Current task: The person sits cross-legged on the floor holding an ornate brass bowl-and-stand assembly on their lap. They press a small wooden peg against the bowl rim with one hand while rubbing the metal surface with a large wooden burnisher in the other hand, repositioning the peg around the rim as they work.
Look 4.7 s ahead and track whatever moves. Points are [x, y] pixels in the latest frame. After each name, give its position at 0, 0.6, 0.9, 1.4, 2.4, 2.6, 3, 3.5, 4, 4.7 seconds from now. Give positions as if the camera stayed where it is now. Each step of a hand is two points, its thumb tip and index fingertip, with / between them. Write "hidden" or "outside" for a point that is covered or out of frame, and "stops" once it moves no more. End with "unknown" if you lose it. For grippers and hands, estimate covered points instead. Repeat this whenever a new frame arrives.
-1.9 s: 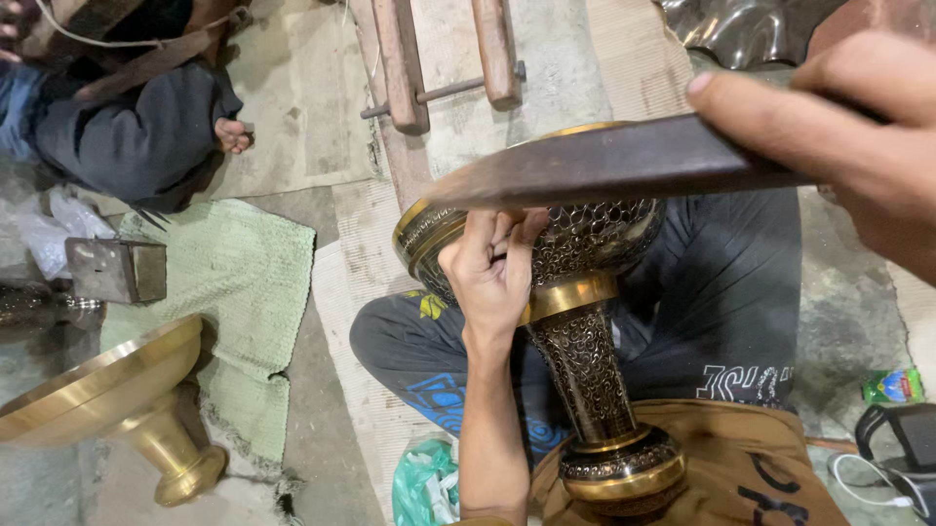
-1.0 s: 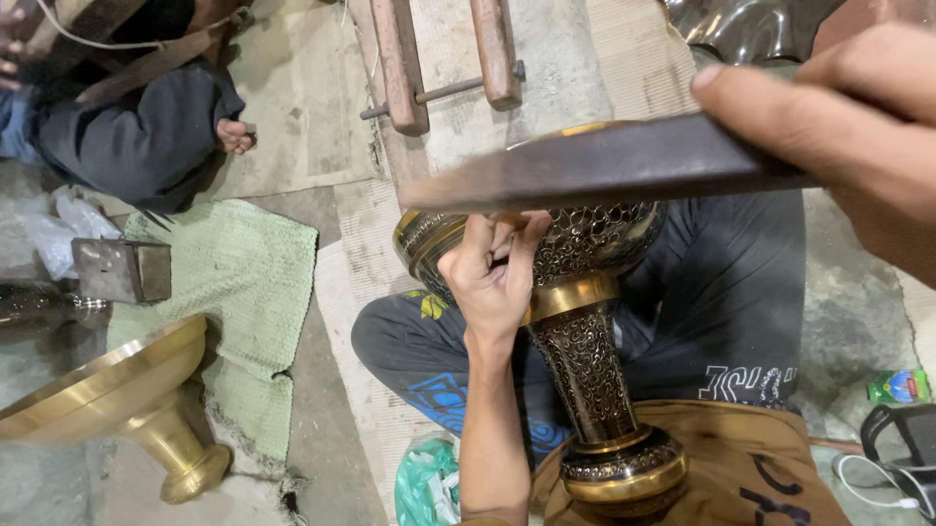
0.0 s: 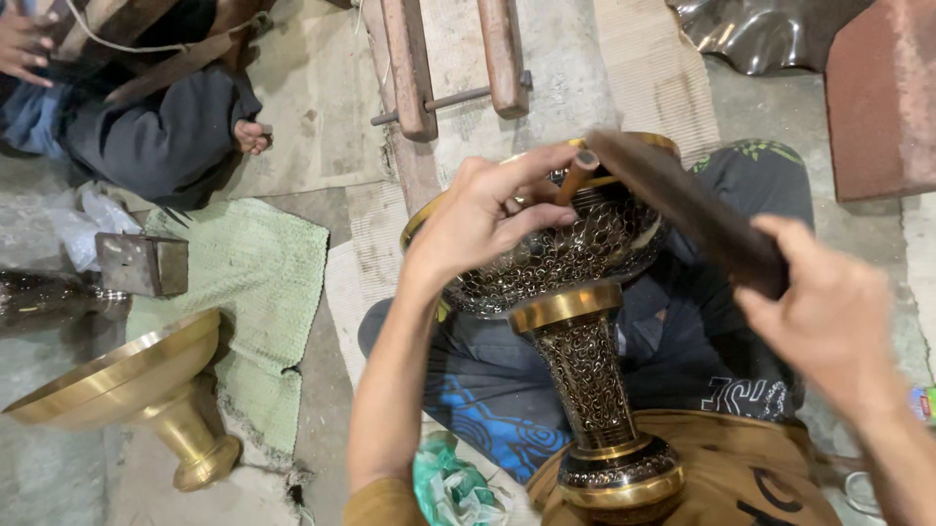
large dark wooden striking stick: [690, 210] [875, 215] [753, 201] [860, 172] [854, 184] [765, 231] [724, 229] [742, 194] [727, 165] [703, 128]
small orange-brown peg chisel: [576, 177] [581, 189] [595, 185] [606, 183] [606, 185] [601, 187] [581, 179] [520, 184] [519, 192] [511, 194]
left hand: [565, 211]/[576, 145] [568, 223]/[586, 164] [577, 216]/[597, 159] [590, 220]/[609, 163] [583, 219]/[610, 163] [580, 219]/[608, 162] [570, 211]/[584, 151] [532, 213]/[527, 160] [526, 215]/[516, 162] [522, 217]/[508, 176]
right hand: [744, 291]/[763, 229] [781, 265]/[813, 245] [793, 268]/[809, 197] [830, 267]/[858, 214] [827, 284]/[842, 224] [817, 302]/[818, 222] [804, 309]/[790, 231] [784, 265]/[793, 192] [795, 222]/[752, 138] [792, 202]/[744, 123]

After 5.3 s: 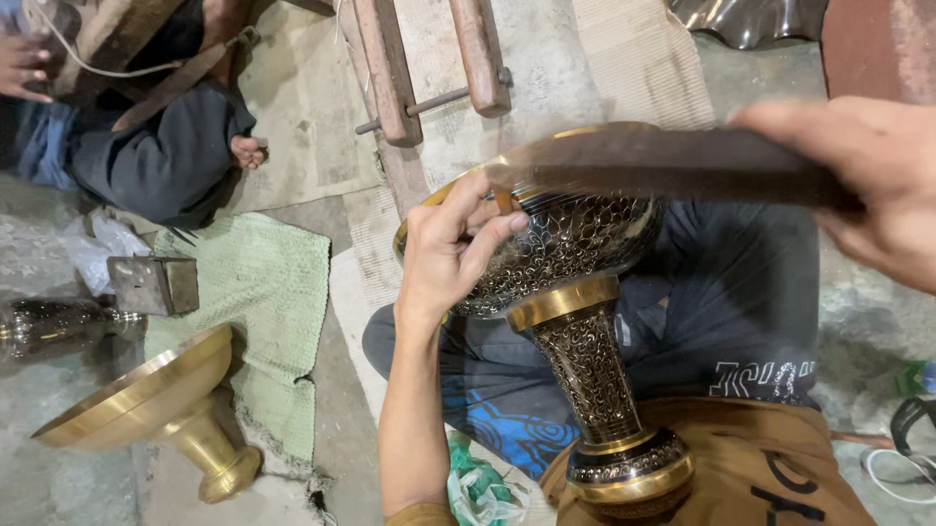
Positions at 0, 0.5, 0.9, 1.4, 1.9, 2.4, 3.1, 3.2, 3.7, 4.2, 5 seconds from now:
large dark wooden striking stick: [684, 165] [705, 130] [692, 98] [864, 69] [701, 159] [750, 137] [693, 182] [721, 160] [697, 175] [753, 127] [771, 73]
small orange-brown peg chisel: [503, 196] [503, 188] [504, 185] [517, 172] [523, 181] [520, 203] [522, 208] [523, 204] [522, 206] [524, 199] [509, 181]
left hand: [515, 215]/[506, 167] [518, 214]/[507, 176] [515, 213]/[507, 164] [522, 203]/[514, 147] [526, 206]/[517, 155] [526, 229]/[517, 185] [524, 232]/[523, 182] [521, 231]/[523, 182] [523, 229]/[521, 189] [523, 229]/[523, 190] [519, 212]/[512, 160]
right hand: [798, 194]/[737, 126] [806, 178]/[760, 90] [803, 173]/[749, 91] [803, 163]/[765, 78] [815, 188]/[772, 123] [807, 201]/[788, 112] [815, 207]/[767, 141] [801, 208]/[796, 122] [801, 210]/[766, 135] [854, 200]/[798, 124] [819, 173]/[814, 78]

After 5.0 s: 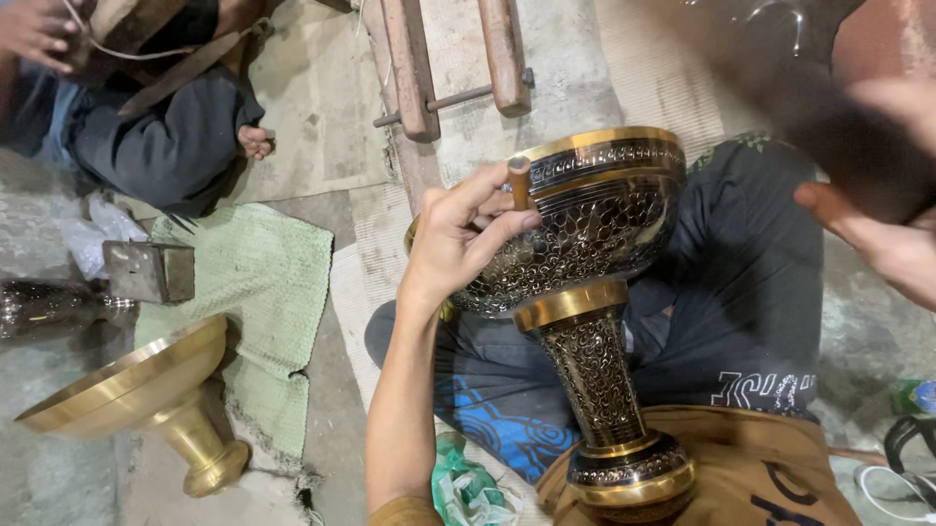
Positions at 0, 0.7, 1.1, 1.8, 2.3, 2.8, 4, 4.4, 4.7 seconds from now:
large dark wooden striking stick: [782, 91] [711, 200] [742, 208] [749, 210] [718, 229] [783, 183] [712, 238] [702, 235] [720, 228]
small orange-brown peg chisel: [521, 183] [534, 225] [543, 227] [553, 226] [551, 229] [558, 225] [554, 221] [566, 212] [565, 223]
left hand: [529, 214]/[524, 161] [538, 245]/[539, 214] [548, 250]/[546, 217] [553, 253]/[560, 215] [550, 255]/[558, 209] [551, 255]/[560, 209] [551, 245]/[557, 205] [559, 247]/[571, 200] [561, 252]/[573, 204]
right hand: [824, 190]/[825, 98] [817, 246]/[783, 176] [826, 261]/[802, 179] [818, 259]/[821, 177] [847, 260]/[805, 198] [821, 267]/[815, 187] [823, 287]/[795, 211] [793, 293]/[769, 224] [814, 277]/[798, 215]

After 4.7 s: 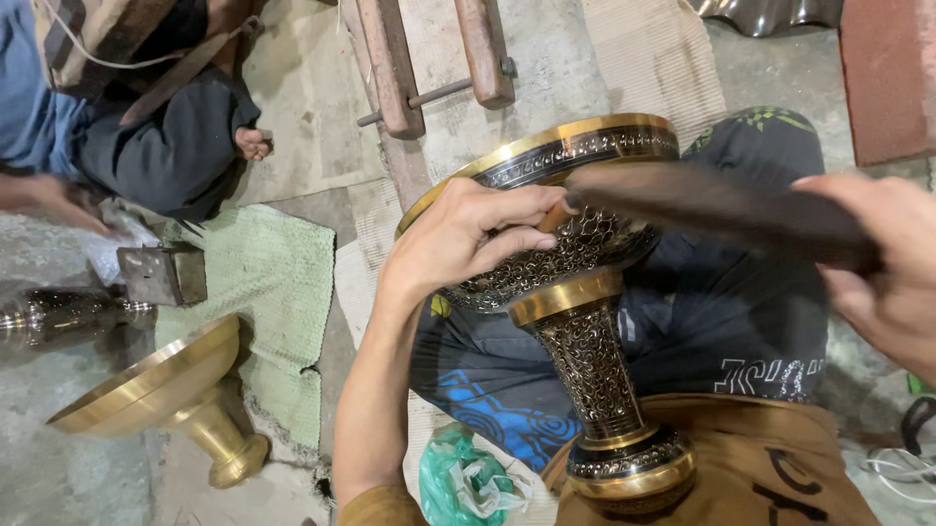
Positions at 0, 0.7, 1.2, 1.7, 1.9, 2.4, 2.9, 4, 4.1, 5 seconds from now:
large dark wooden striking stick: [724, 209] [749, 206] [794, 183] [889, 124] [895, 110] [906, 125] [854, 166] [763, 124] [715, 175] [684, 187]
small orange-brown peg chisel: [559, 213] [560, 207] [565, 198] [576, 192] [579, 190] [594, 182] [608, 177] [526, 226] [525, 226] [517, 244]
left hand: [555, 244]/[566, 194] [556, 239]/[562, 197] [561, 233]/[566, 183] [568, 231]/[578, 176] [572, 226]/[582, 167] [583, 219]/[597, 161] [598, 212]/[617, 153] [558, 226]/[528, 211] [554, 227]/[526, 210] [544, 238]/[527, 242]
right hand: [824, 257]/[804, 193] [805, 268]/[790, 187] [809, 233]/[825, 154] [840, 252]/[819, 181] [846, 249]/[828, 179] [863, 251]/[843, 188] [890, 251]/[867, 194] [878, 187]/[819, 117] [866, 190]/[806, 126] [851, 186]/[805, 133]

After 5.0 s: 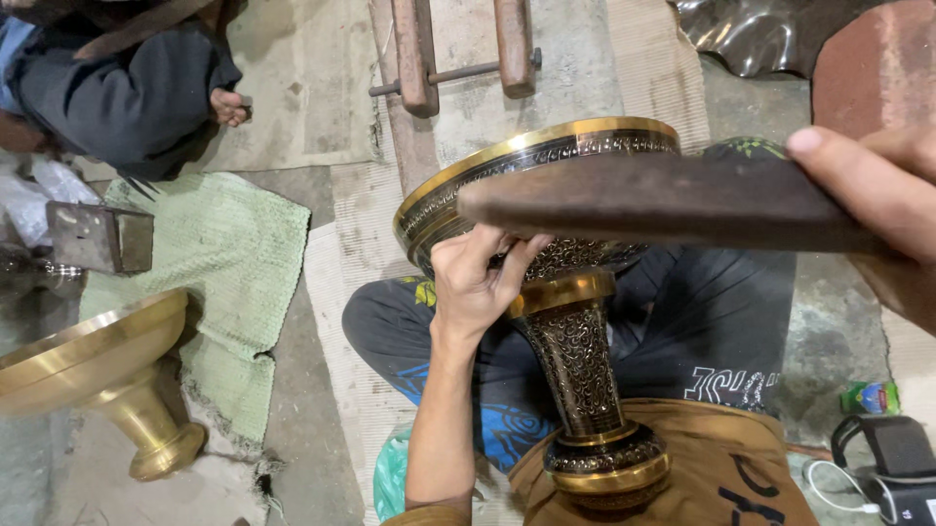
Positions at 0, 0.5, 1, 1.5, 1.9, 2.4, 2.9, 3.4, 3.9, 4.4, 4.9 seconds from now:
large dark wooden striking stick: [673, 202] [683, 215] [677, 214] [694, 174] [660, 198] [695, 215] [707, 236] [700, 243] [681, 233] [735, 204] [686, 220]
small orange-brown peg chisel: [507, 240] [506, 231] [504, 222] [503, 213] [509, 221] [567, 206] [564, 221] [570, 228] [566, 219] [569, 214] [564, 210]
left hand: [534, 237]/[519, 239] [532, 237]/[519, 234] [528, 237]/[523, 227] [528, 222]/[512, 195] [523, 223]/[512, 219] [567, 234]/[575, 188] [560, 247]/[568, 212] [561, 252]/[578, 212] [567, 247]/[575, 208] [567, 244]/[561, 215] [571, 239]/[565, 210]
right hand: [818, 218]/[791, 162] [831, 208]/[790, 166] [830, 217]/[773, 163] [831, 183]/[769, 126] [809, 200]/[776, 141] [732, 283]/[750, 229] [739, 289]/[758, 239] [753, 298]/[759, 233] [744, 281]/[748, 215] [755, 263]/[791, 186] [763, 266]/[758, 200]

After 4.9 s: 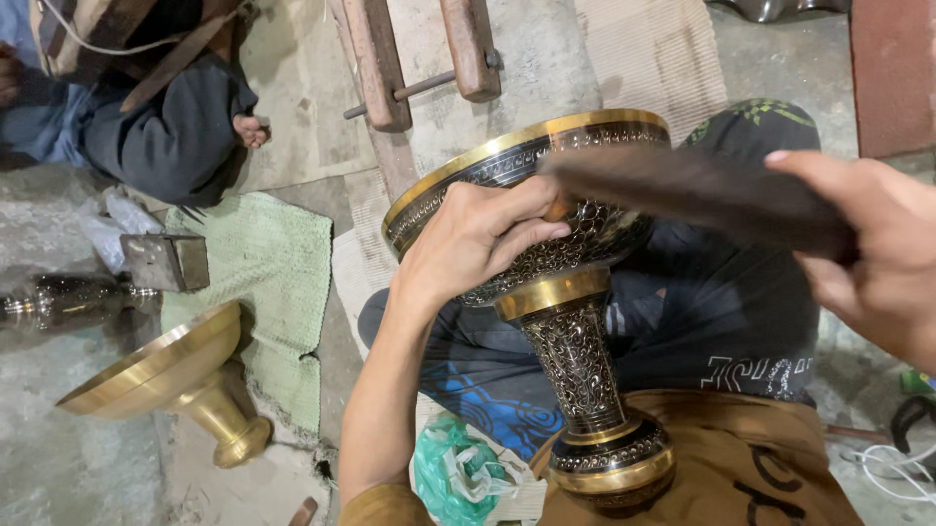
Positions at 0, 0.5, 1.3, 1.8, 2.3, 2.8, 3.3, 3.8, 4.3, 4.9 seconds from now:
large dark wooden striking stick: [702, 196] [707, 195] [731, 195] [827, 125] [726, 175] [718, 164] [723, 167] [781, 100] [762, 144] [737, 131]
small orange-brown peg chisel: [557, 205] [571, 203] [552, 170] [561, 182] [557, 181] [559, 183] [561, 181] [569, 170] [572, 167] [533, 162]
left hand: [568, 233]/[559, 205] [574, 229]/[580, 176] [561, 204]/[565, 147] [563, 218]/[565, 169] [565, 215]/[564, 163] [567, 216]/[556, 180] [568, 212]/[567, 157] [570, 205]/[569, 155] [571, 204]/[571, 158] [549, 198]/[538, 142]
right hand: [795, 238]/[781, 167] [796, 245]/[774, 165] [810, 267]/[791, 183] [816, 215]/[835, 145] [838, 221]/[794, 150] [830, 206]/[802, 130] [822, 210]/[783, 141] [828, 205]/[849, 70] [853, 204]/[839, 107] [837, 172]/[799, 94]

